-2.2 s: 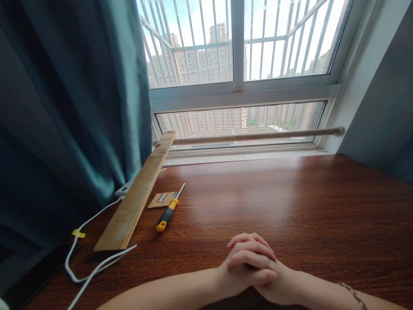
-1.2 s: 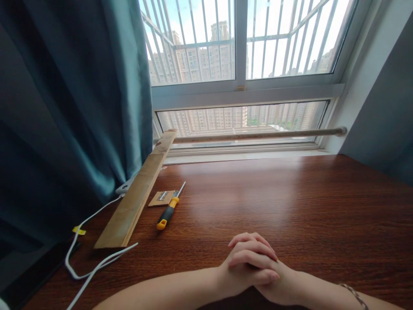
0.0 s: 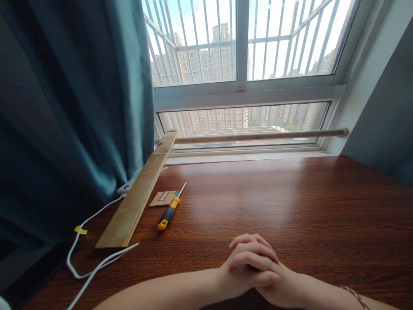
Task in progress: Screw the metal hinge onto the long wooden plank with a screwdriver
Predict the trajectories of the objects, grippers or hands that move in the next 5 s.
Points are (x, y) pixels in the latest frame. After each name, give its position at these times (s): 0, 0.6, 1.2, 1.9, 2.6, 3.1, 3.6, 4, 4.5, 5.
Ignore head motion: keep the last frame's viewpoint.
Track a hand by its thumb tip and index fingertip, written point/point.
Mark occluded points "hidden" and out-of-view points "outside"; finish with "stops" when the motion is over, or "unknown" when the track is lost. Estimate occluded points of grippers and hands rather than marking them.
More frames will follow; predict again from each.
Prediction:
left hand: (259, 246)/(252, 234) (262, 245)/(265, 243) (251, 247)/(246, 232) (246, 248)/(248, 238) (248, 247)/(243, 233) (252, 253)/(256, 248) (259, 243)/(258, 236) (254, 239)/(262, 243) (245, 247)/(244, 234) (262, 245)/(261, 236)

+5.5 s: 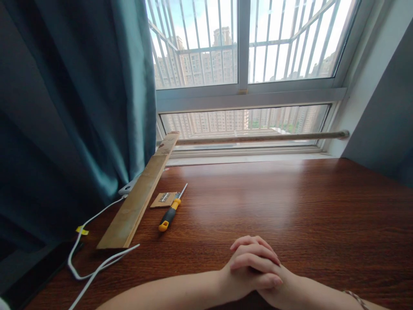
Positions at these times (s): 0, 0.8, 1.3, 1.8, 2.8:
left hand: (255, 246)/(251, 233) (257, 250)/(256, 238) (261, 256)/(266, 245) (276, 249)/(268, 223) unknown
right hand: (251, 276)/(232, 269) (250, 275)/(232, 270) (248, 274)/(233, 267) (248, 266)/(235, 252) (199, 218)/(201, 229)

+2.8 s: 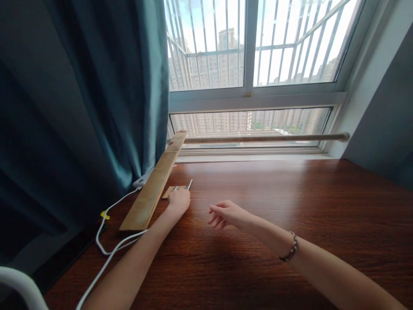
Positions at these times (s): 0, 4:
right hand: (208, 206)/(210, 214) (327, 194)/(333, 189)

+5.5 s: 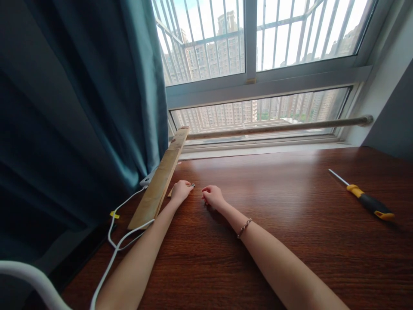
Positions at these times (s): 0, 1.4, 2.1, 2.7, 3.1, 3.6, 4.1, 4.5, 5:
bunch of dark screws: (193, 185) (196, 189) (207, 182) (209, 180) (208, 181) (210, 182) (207, 183) (219, 183) (251, 185)
left hand: (193, 186)/(191, 185) (196, 192)/(192, 197) (209, 184)/(208, 188) (208, 181)/(208, 182) (208, 181)/(207, 181) (212, 183)/(212, 179) (209, 182)/(206, 179) (217, 184)/(215, 174) (238, 209)/(245, 200)
right hand: (204, 194)/(200, 192) (203, 194)/(199, 192) (207, 182)/(207, 182) (209, 179)/(210, 179) (208, 181)/(209, 181) (209, 180)/(210, 181) (206, 182)/(206, 184) (217, 178)/(217, 184) (317, 186)/(316, 193)

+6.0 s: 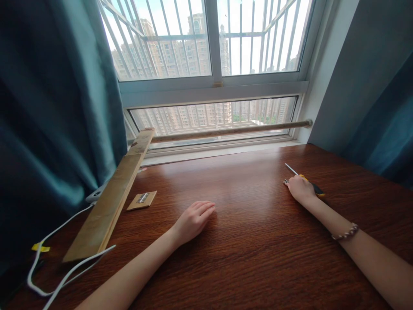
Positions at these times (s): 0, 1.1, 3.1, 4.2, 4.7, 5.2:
long wooden plank: (116, 190) (116, 190) (140, 174) (246, 190) (248, 189) (250, 188)
left hand: (208, 216)/(216, 211) (195, 202)/(198, 194) unknown
right hand: (286, 183)/(291, 185) (279, 187)/(284, 185) (131, 214)/(134, 210) (266, 215)/(257, 210) (265, 212)/(258, 211) (269, 212)/(261, 210)

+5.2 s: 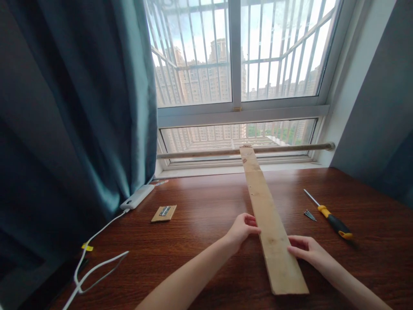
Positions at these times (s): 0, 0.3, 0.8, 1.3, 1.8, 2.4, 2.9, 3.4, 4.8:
small brown cardboard square: (164, 214) (164, 214) (166, 213) (171, 209) (218, 216) (236, 192) (226, 193) stops
small metal hinge: (165, 211) (165, 211) (166, 209) (171, 207) (215, 211) (232, 187) (225, 190) (231, 196) (239, 194)
left hand: (263, 231)/(255, 220) (245, 225)/(242, 217) (173, 208)/(159, 205) (178, 207)/(165, 205) (221, 221)/(213, 207) (232, 187)/(237, 188) (228, 192)/(230, 191) (235, 199)/(233, 194) (239, 199)/(235, 191)
right hand: (286, 246)/(278, 242) (289, 237)/(285, 225) (239, 254)/(227, 236) (232, 241)/(227, 232) (219, 217)/(218, 220) (238, 194)/(235, 188) (238, 189)/(242, 198) (234, 196)/(240, 199) (239, 194)/(238, 195)

